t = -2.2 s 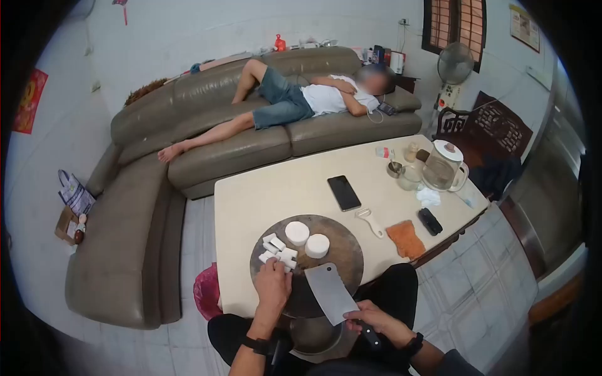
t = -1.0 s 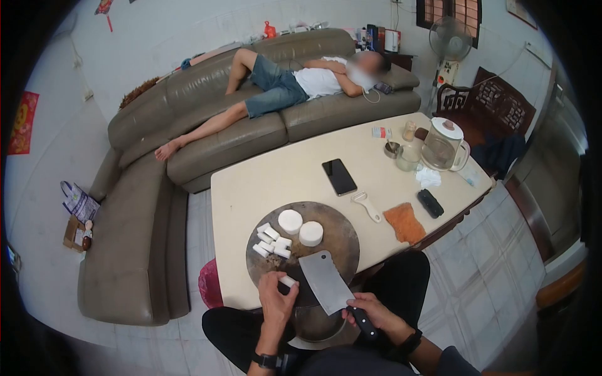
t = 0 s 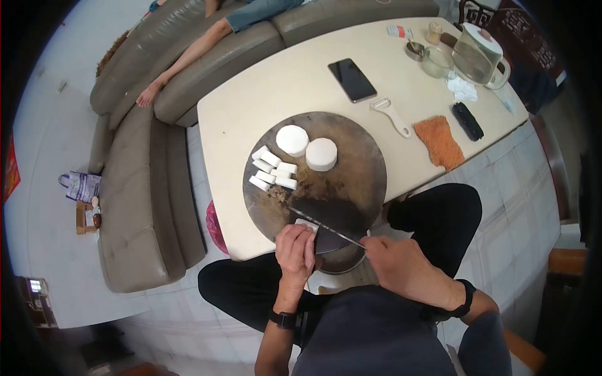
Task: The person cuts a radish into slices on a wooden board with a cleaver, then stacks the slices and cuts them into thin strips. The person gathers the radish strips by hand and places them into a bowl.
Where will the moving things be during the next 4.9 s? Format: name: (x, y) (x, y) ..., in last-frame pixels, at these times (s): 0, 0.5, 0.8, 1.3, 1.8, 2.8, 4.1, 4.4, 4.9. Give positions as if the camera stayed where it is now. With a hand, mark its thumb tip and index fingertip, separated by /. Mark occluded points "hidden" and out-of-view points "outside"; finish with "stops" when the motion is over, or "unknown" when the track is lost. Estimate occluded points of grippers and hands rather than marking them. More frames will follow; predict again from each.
steel cleaver with black handle: (334, 232) (323, 242) (318, 238) (311, 221) (319, 238) (314, 236) (312, 226) (313, 238) (303, 235)
right hand: (376, 261)/(372, 249) (371, 274)/(363, 253) (363, 268)/(357, 247) (350, 253)/(349, 240) (365, 269)/(364, 255) (358, 266)/(358, 255) (351, 253)/(354, 244) (357, 270)/(356, 259) (346, 267)/(344, 256)

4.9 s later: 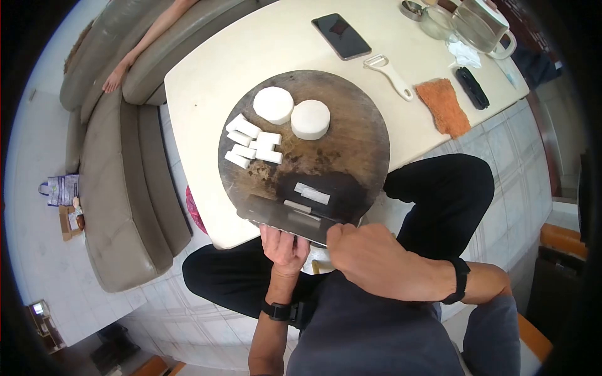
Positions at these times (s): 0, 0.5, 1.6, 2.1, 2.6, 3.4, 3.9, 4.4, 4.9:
steel cleaver with black handle: (294, 222) (299, 203) (276, 216) (287, 205) (297, 196) (313, 200) (302, 231) (296, 227) (292, 217)
right hand: (349, 256)/(346, 245) (347, 234)/(349, 226) (321, 248)/(319, 238) unknown

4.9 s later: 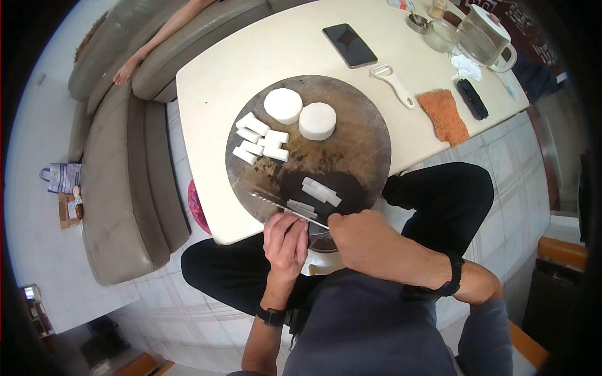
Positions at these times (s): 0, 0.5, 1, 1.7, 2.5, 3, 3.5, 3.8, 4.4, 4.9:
steel cleaver with black handle: (296, 211) (305, 227) (282, 213) (296, 225) (304, 225) (279, 214) (302, 202) (303, 217) (308, 225) (279, 211)
right hand: (342, 242)/(342, 236) (358, 258)/(357, 250) (324, 246)/(325, 237) (349, 258)/(348, 249) (354, 255)/(354, 247) (328, 247)/(328, 240) (335, 226)/(344, 223) (346, 249)/(351, 245) (357, 258)/(356, 251) (323, 247)/(323, 241)

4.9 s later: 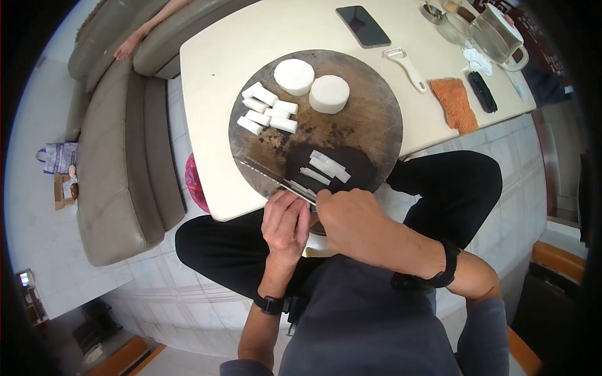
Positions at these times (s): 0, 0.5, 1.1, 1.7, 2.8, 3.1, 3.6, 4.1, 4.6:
steel cleaver with black handle: (285, 183) (308, 196) (286, 181) (321, 165) (330, 161) (354, 148) (366, 148) (391, 130) (402, 129)
left hand: (304, 205)/(302, 199) (304, 203)/(302, 199) (304, 203)/(302, 200) (312, 191)/(303, 181) (295, 184)/(300, 171) (301, 192)/(289, 175) (278, 187)/(275, 169) (342, 203)/(327, 161) (350, 180)/(335, 149)
right hand: (331, 224)/(332, 217) (355, 236)/(356, 228) (327, 215)/(331, 210) (358, 202)/(370, 203) (358, 195)/(357, 204) (376, 187)/(377, 199) (389, 193)/(388, 203) (401, 175)/(400, 187) (410, 175)/(406, 184)

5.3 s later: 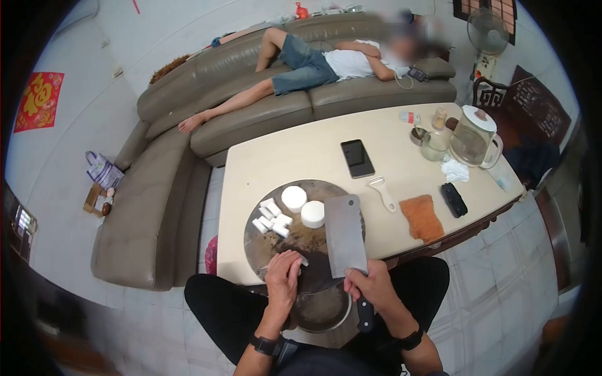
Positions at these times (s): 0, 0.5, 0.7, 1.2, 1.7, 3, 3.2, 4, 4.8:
steel cleaver with black handle: (346, 242) (350, 250) (342, 257) (337, 257) (347, 275) (329, 273) (318, 259) (315, 253) (322, 257)
left hand: (299, 260)/(298, 256) (305, 261)/(301, 256) (301, 261)/(300, 255) (293, 256)/(297, 249) (326, 278)/(328, 271) stops
right hand: (347, 271)/(347, 278) (352, 280)/(352, 286) (347, 287)/(347, 293) (346, 291)/(350, 296) (372, 308)/(376, 302) (357, 311)/(361, 303) (341, 299)/(345, 288) (337, 291)/(341, 286) (347, 296)/(351, 288)

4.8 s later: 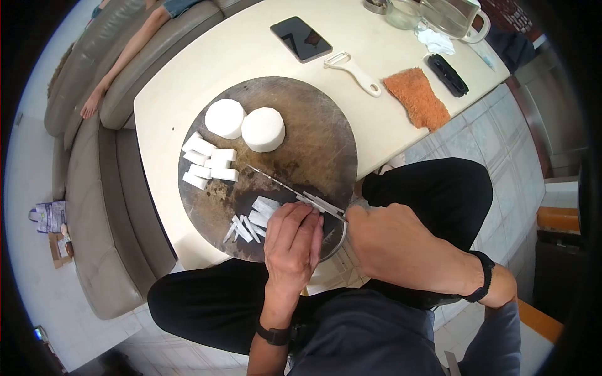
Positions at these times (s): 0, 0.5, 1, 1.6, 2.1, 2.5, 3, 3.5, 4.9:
steel cleaver with black handle: (302, 196) (290, 197) (309, 191) (309, 180) (308, 180) (307, 179) (308, 206) (288, 197) (293, 197)
left hand: (317, 223)/(315, 214) (315, 224)/(313, 216) (293, 224)/(282, 209) (271, 217)/(265, 204) (269, 216)/(268, 207) (300, 216)/(303, 199) (312, 225)/(310, 214) (310, 226)/(309, 218) (310, 229)/(307, 219)
right hand: (362, 246)/(365, 233) (350, 244)/(353, 232) (367, 231)/(373, 228) (360, 218)/(369, 219) (355, 218)/(365, 218) (353, 219)/(363, 219) (368, 249)/(372, 239) (347, 242)/(348, 232) (350, 246)/(351, 237)

